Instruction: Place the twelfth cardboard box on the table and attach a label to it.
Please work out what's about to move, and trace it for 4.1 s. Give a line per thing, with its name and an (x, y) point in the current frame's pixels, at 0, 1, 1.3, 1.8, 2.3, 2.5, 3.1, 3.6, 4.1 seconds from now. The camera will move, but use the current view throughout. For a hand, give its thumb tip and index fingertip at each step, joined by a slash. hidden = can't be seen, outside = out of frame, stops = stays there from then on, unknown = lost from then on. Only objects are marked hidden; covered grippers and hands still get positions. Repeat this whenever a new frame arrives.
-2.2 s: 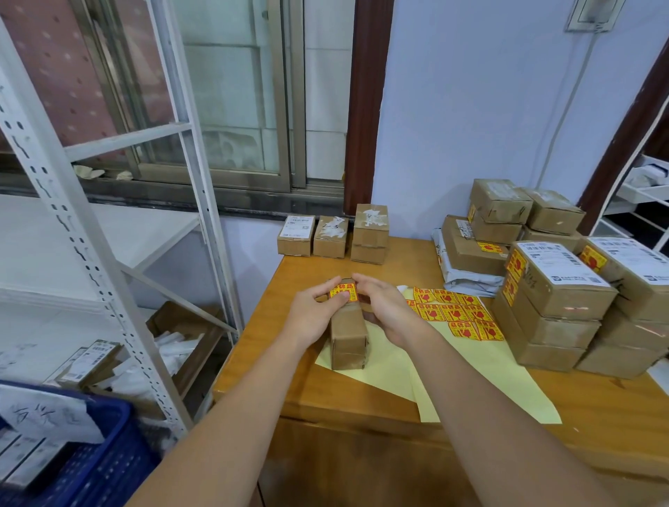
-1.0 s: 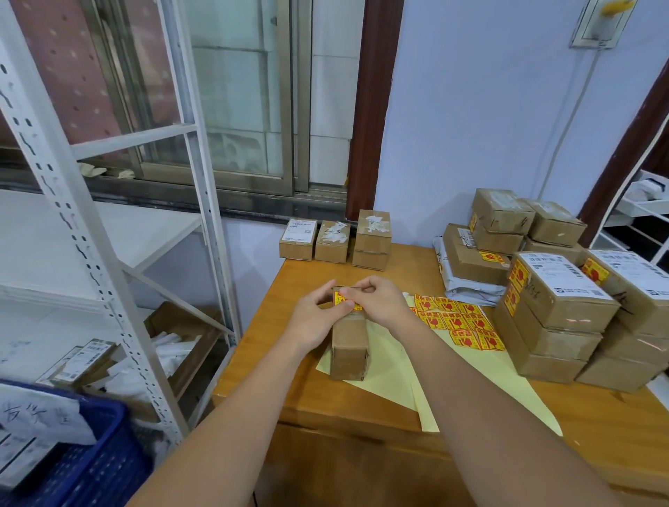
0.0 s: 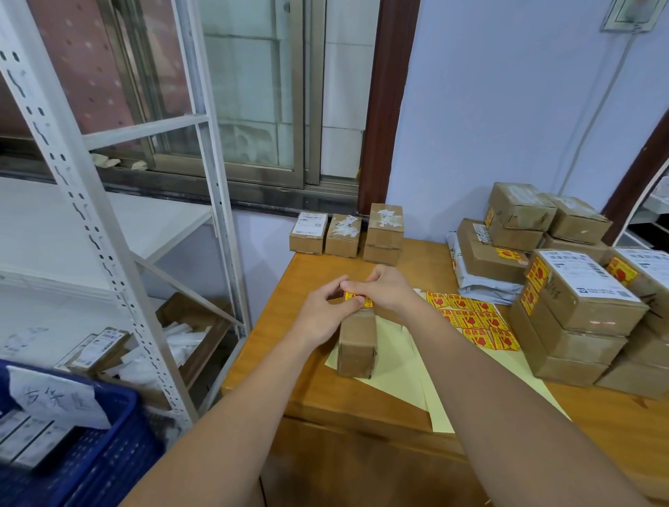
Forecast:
small taped cardboard box: (358, 337) (357, 334) (356, 335) (358, 336) (360, 338) (362, 337) (363, 337) (366, 315) (477, 248)
yellow and red sticker: (359, 300) (359, 299) (356, 299) (354, 300) (359, 300) (358, 298) (359, 300) (357, 285) (457, 229)
left hand: (363, 297)/(347, 273) (357, 284)/(352, 277) (354, 279)/(353, 281) (358, 295)/(348, 274) (356, 298)/(363, 280) (360, 295)/(367, 282) (358, 296)/(367, 285) (351, 287)/(360, 267) (460, 269)/(455, 237)
right hand: (341, 281)/(367, 286) (366, 283)/(364, 281) (367, 283)/(363, 282) (365, 283)/(362, 281) (366, 284)/(363, 280) (357, 292)/(364, 279) (357, 306)/(351, 293) (358, 312)/(366, 274) (480, 259)/(493, 211)

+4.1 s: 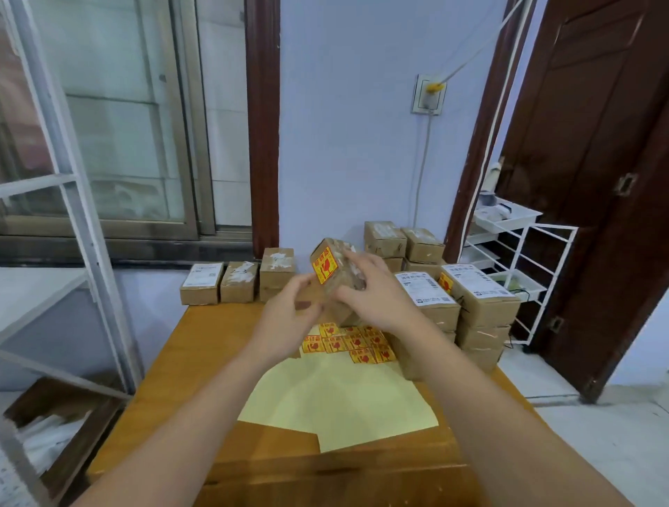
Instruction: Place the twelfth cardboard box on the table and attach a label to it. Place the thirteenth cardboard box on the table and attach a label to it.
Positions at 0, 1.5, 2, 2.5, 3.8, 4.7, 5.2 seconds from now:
small taped cardboard box: (340, 278) (426, 279) (425, 280) (419, 280) (434, 277) stops
cardboard box with torn label remnants: (277, 266) (277, 266) (277, 266) (277, 266) (277, 263) (278, 260) (265, 289)
yellow and red sticker: (324, 264) (407, 268) (406, 268) (400, 269) stops
left hand: (324, 298)/(319, 272) (336, 377)/(327, 356) (337, 378)/(327, 357) (333, 378)/(323, 357) (226, 281)/(209, 267) (210, 269)/(194, 263) (205, 287)/(186, 272)
right hand: (334, 288)/(344, 248) (419, 268)/(419, 269) (414, 273)/(418, 269) (407, 277)/(414, 267) (255, 270)/(275, 253) (257, 270)/(272, 249) (239, 312)/(257, 277)

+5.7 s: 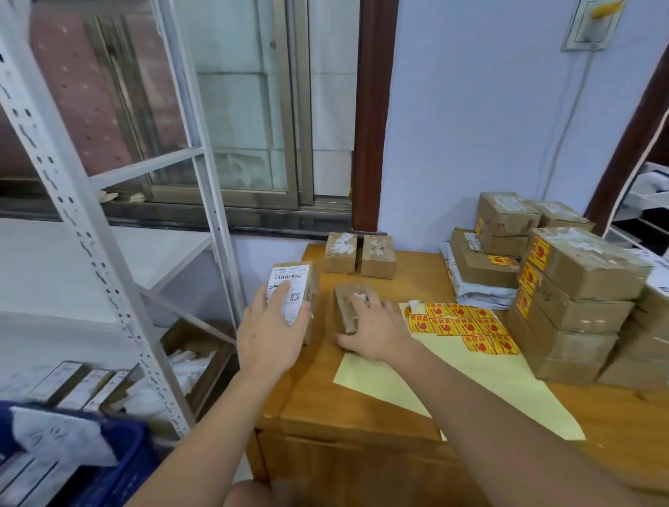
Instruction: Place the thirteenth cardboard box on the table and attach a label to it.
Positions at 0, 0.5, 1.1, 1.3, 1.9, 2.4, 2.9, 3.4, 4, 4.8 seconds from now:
cardboard box with white shipping label: (292, 297) (322, 293) (440, 323) (449, 326) (427, 337) (396, 335) (385, 319) (374, 325) (379, 332) (379, 332)
cardboard box with torn label remnants: (355, 307) (363, 325) (371, 323) (371, 323) (358, 309) (316, 305) (311, 311) stops
left hand: (304, 299)/(282, 277) (334, 294)/(310, 267) (425, 313)/(418, 306) (437, 320)/(428, 311) (391, 332)/(386, 312) (342, 324)/(345, 308) (390, 322)/(373, 290) (382, 326)/(360, 299) (457, 353)/(454, 316) (470, 371)/(459, 352)
right hand: (332, 335)/(351, 293) (359, 317)/(365, 283) (446, 340)/(451, 298) (446, 341)/(461, 298) (422, 359)/(431, 312) (389, 355)/(399, 313) (396, 317)/(396, 293) (381, 321)/(383, 300) (453, 367)/(453, 331) (480, 355)/(474, 338)

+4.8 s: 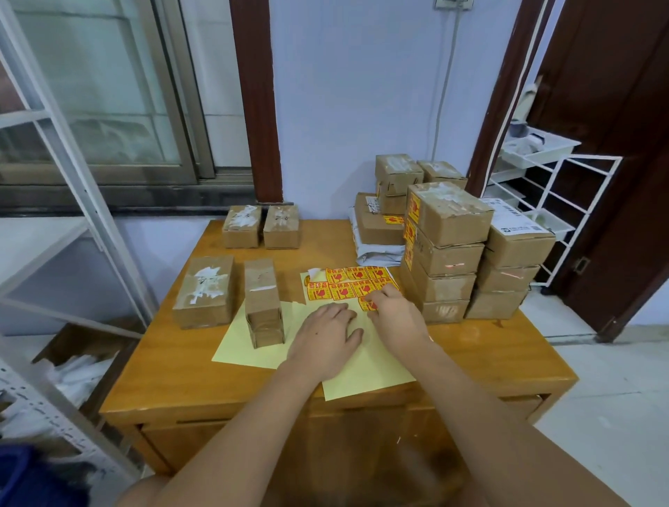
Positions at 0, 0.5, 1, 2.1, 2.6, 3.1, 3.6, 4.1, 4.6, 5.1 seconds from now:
yellow and red sticker: (368, 304) (367, 301) (372, 301) (350, 303) (326, 269) (259, 256) (258, 272) stops
left hand: (360, 326)/(354, 310) (359, 323)/(354, 306) (359, 324)/(355, 307) (345, 307)/(345, 294) (319, 279)/(325, 254) (246, 256)/(254, 241) (251, 275)/(254, 254) (251, 277)/(259, 257) (250, 277)/(255, 259) (252, 276)/(252, 259)
right hand: (372, 309)/(368, 295) (371, 306)/(371, 307) (376, 304)/(374, 305) (349, 316)/(352, 312) (340, 260)/(332, 250) (267, 256)/(267, 249) (266, 266)/(264, 263) (268, 268)/(264, 264) (266, 271)/(262, 267) (278, 253)/(275, 265)

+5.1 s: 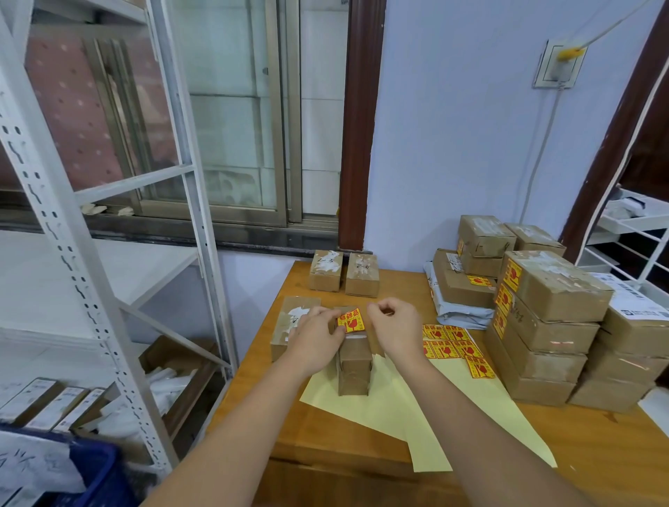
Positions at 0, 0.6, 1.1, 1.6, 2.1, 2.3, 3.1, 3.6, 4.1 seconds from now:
left hand: (343, 322)/(342, 306) (343, 323)/(342, 310) (341, 313)/(343, 310) (347, 326)/(338, 300) (358, 333)/(341, 316) (361, 340)/(339, 313) stops
right hand: (372, 304)/(368, 315) (340, 316)/(356, 302) (344, 312)/(358, 300) (345, 313)/(357, 301) (352, 311)/(358, 302) (340, 322)/(358, 304) (345, 316)/(355, 303) (341, 322)/(353, 306) (352, 311)/(354, 309)

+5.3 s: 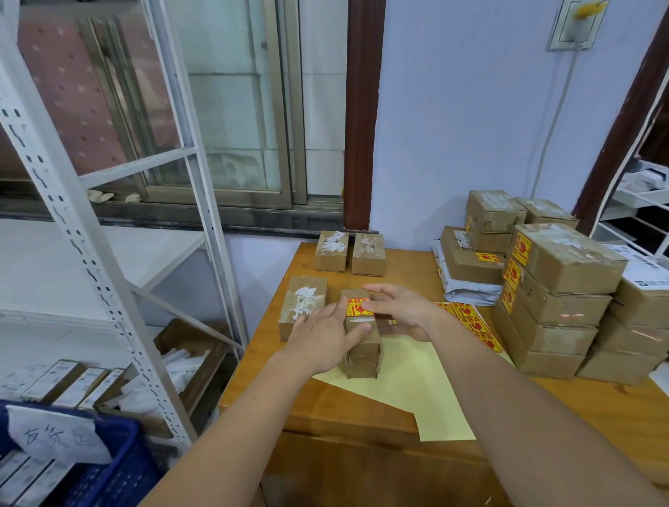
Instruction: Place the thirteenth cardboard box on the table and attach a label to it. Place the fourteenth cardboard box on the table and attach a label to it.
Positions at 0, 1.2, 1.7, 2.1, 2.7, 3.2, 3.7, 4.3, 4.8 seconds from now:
cardboard box with white shipping label: (362, 337) (364, 338) (364, 338) (363, 338) (363, 340) (364, 339) (365, 325) (379, 314) (400, 290)
yellow and red sticker: (360, 307) (360, 307) (360, 309) (362, 309) (359, 309) (358, 311) (377, 299) hidden hidden
left hand: (368, 321)/(345, 293) (371, 321)/(346, 294) (371, 322)/(347, 293) (370, 323)/(346, 295) (365, 322)/(353, 300) (365, 336)/(338, 307) (350, 332)/(338, 306) (361, 298)/(349, 273) (389, 280)/(368, 258)
right hand: (360, 306)/(361, 289) (359, 314)/(361, 291) (348, 289)/(362, 289) (364, 286)/(364, 292) (363, 305)/(369, 286) (360, 303)/(367, 286) (368, 314)/(372, 280) (375, 332)/(380, 283) (392, 301)/(416, 259)

